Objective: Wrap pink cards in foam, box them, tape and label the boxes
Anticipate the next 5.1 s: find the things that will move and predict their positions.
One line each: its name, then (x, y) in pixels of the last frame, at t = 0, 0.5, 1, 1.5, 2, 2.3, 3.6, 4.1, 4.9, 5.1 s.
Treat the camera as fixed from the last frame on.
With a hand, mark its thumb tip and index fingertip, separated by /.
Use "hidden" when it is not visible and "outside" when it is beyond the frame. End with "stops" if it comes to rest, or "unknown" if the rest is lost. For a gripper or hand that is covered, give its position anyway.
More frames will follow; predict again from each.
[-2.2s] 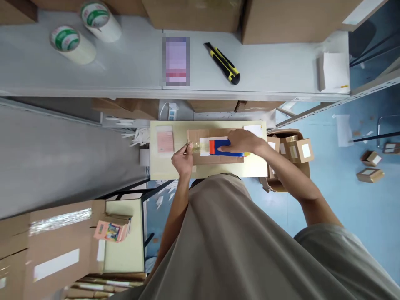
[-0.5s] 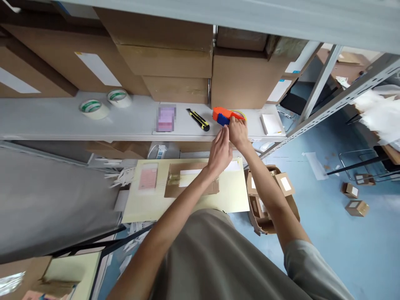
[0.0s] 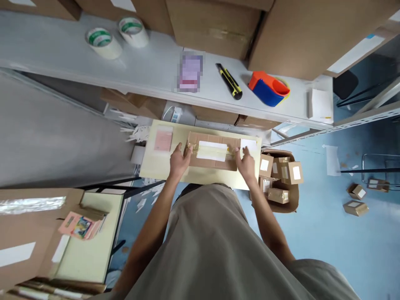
small cardboard box: (213, 152) (210, 153) (208, 155) (210, 159) (213, 148) (214, 153) (217, 147) (217, 147) (215, 152) (215, 153)
pink cards in foam wrap: (163, 139) (163, 139) (163, 139) (163, 139) (163, 139) (163, 139) (161, 140) (152, 138) (219, 146) (219, 151)
left hand: (191, 148)/(185, 145) (186, 149)/(188, 150) (187, 172)/(188, 172) (186, 144)/(188, 146) (192, 152)/(188, 150) (190, 167)/(185, 151) (157, 146)/(159, 143) (139, 128)/(152, 135) (210, 139)/(214, 140) (211, 145)/(215, 145)
right hand: (236, 148)/(244, 146) (235, 157)/(232, 159) (229, 177)/(228, 179) (232, 157)/(234, 157) (237, 159)/(232, 160) (244, 157)/(236, 159) (161, 142)/(162, 140) (148, 143)/(156, 139) (231, 161)/(230, 157) (231, 163)/(231, 158)

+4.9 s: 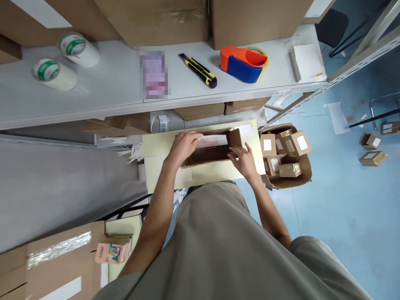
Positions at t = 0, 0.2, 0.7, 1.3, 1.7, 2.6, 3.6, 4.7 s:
small cardboard box: (211, 148) (212, 149) (210, 149) (206, 146) (205, 142) (207, 145) (210, 152) (209, 148)
orange and blue tape dispenser: (244, 64) (244, 64) (244, 64) (244, 64) (244, 64) (244, 64) (244, 64) (225, 105)
pink cards in foam wrap: (211, 142) (214, 146) (209, 146) (197, 146) (197, 146) hidden hidden hidden
left hand: (200, 138)/(205, 138) (204, 143)/(208, 142) (200, 154)/(199, 142) (198, 165)/(187, 148) (190, 160)/(193, 160) (189, 150)/(184, 142) (189, 155)/(188, 149) (214, 131)/(213, 124)
right hand: (229, 153)/(227, 149) (230, 155)/(228, 150) (228, 155)/(229, 142) (219, 164)/(220, 143) (218, 146)/(223, 121) (223, 142)/(224, 138) (230, 150)/(229, 148) (222, 114)/(225, 115)

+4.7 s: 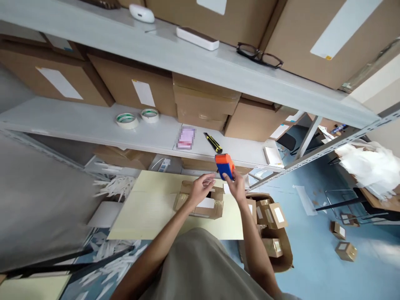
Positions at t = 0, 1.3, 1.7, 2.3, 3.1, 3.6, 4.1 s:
small cardboard box: (201, 201) (201, 201) (201, 201) (196, 198) (206, 202) (209, 206) (206, 208)
orange and blue tape dispenser: (225, 166) (188, 202) (183, 214) (202, 196) (189, 187) (187, 190) (186, 193)
left hand: (216, 180)/(215, 176) (159, 196)/(167, 188) (158, 198)/(165, 198) (170, 191)/(170, 195) (185, 192)/(182, 194) (187, 204)/(185, 188) (187, 199)/(185, 182)
right hand: (223, 171)/(224, 172) (174, 211)/(184, 202) (172, 221)/(182, 215) (184, 196)/(202, 201) (172, 188)/(189, 192) (171, 191)/(188, 193) (172, 193)/(188, 196)

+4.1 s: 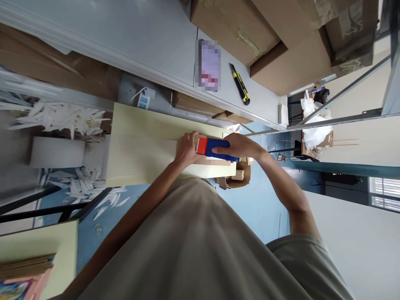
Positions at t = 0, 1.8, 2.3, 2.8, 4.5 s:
small cardboard box: (211, 157) (203, 155) (205, 155) (206, 156) (213, 156)
orange and blue tape dispenser: (216, 148) (229, 160) (241, 165) (238, 160) (266, 104)
left hand: (201, 150)/(199, 132) (189, 147)/(186, 148) (189, 147)/(189, 153) (192, 150)/(187, 149) (198, 154)/(192, 157)
right hand: (210, 151)/(227, 154) (227, 161)/(230, 163) (239, 165)/(241, 165) (234, 162)/(233, 162) (229, 157)/(219, 159)

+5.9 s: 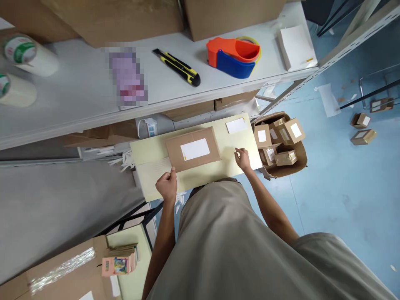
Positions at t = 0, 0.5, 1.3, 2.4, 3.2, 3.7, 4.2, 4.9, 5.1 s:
white adhesive label: (236, 126) (236, 126) (234, 125) (227, 125) (223, 126) (223, 125) (212, 135) (182, 153) (164, 158)
left hand: (174, 168)/(176, 178) (231, 140)/(228, 132) (232, 134)/(232, 130) (224, 114)/(220, 120) (220, 120)/(219, 121) (220, 118)/(220, 121) (201, 143)/(200, 154) (181, 174)/(178, 174) (163, 178)/(161, 180)
right hand: (235, 152)/(233, 149) (245, 129)/(245, 126) (243, 128)/(242, 125) (233, 118)/(230, 126) (226, 122)/(227, 129) (226, 122)/(228, 127) (224, 120)/(228, 126) (184, 162)/(197, 165) (163, 168)/(182, 170)

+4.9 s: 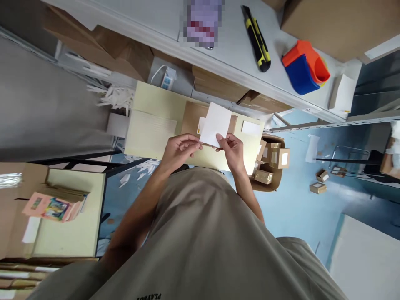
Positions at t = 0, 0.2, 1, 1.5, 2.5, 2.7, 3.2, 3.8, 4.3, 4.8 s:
white adhesive label: (216, 124) (199, 119) (134, 124) (130, 96) (126, 98) (130, 101) (101, 104) (77, 136) (41, 141) (58, 151)
label backing paper: hidden hidden hidden hidden hidden hidden hidden hidden (114, 124) (87, 124)
left hand: (202, 144)/(197, 143) (184, 138)/(180, 139) (126, 125)/(128, 128) (112, 122)/(119, 124) (110, 126)/(119, 127) (108, 127)/(117, 128) (78, 111)/(83, 121) (61, 136)/(71, 143) (0, 151)/(10, 162) (52, 148)/(70, 149)
right hand: (217, 134)/(220, 144) (197, 128)/(207, 141) (137, 123)/(146, 127) (112, 123)/(115, 123) (119, 127)/(123, 132) (121, 127)/(126, 131) (166, 130)/(169, 131) (61, 125)/(91, 131) (121, 118)/(126, 121) (95, 99)/(107, 109)

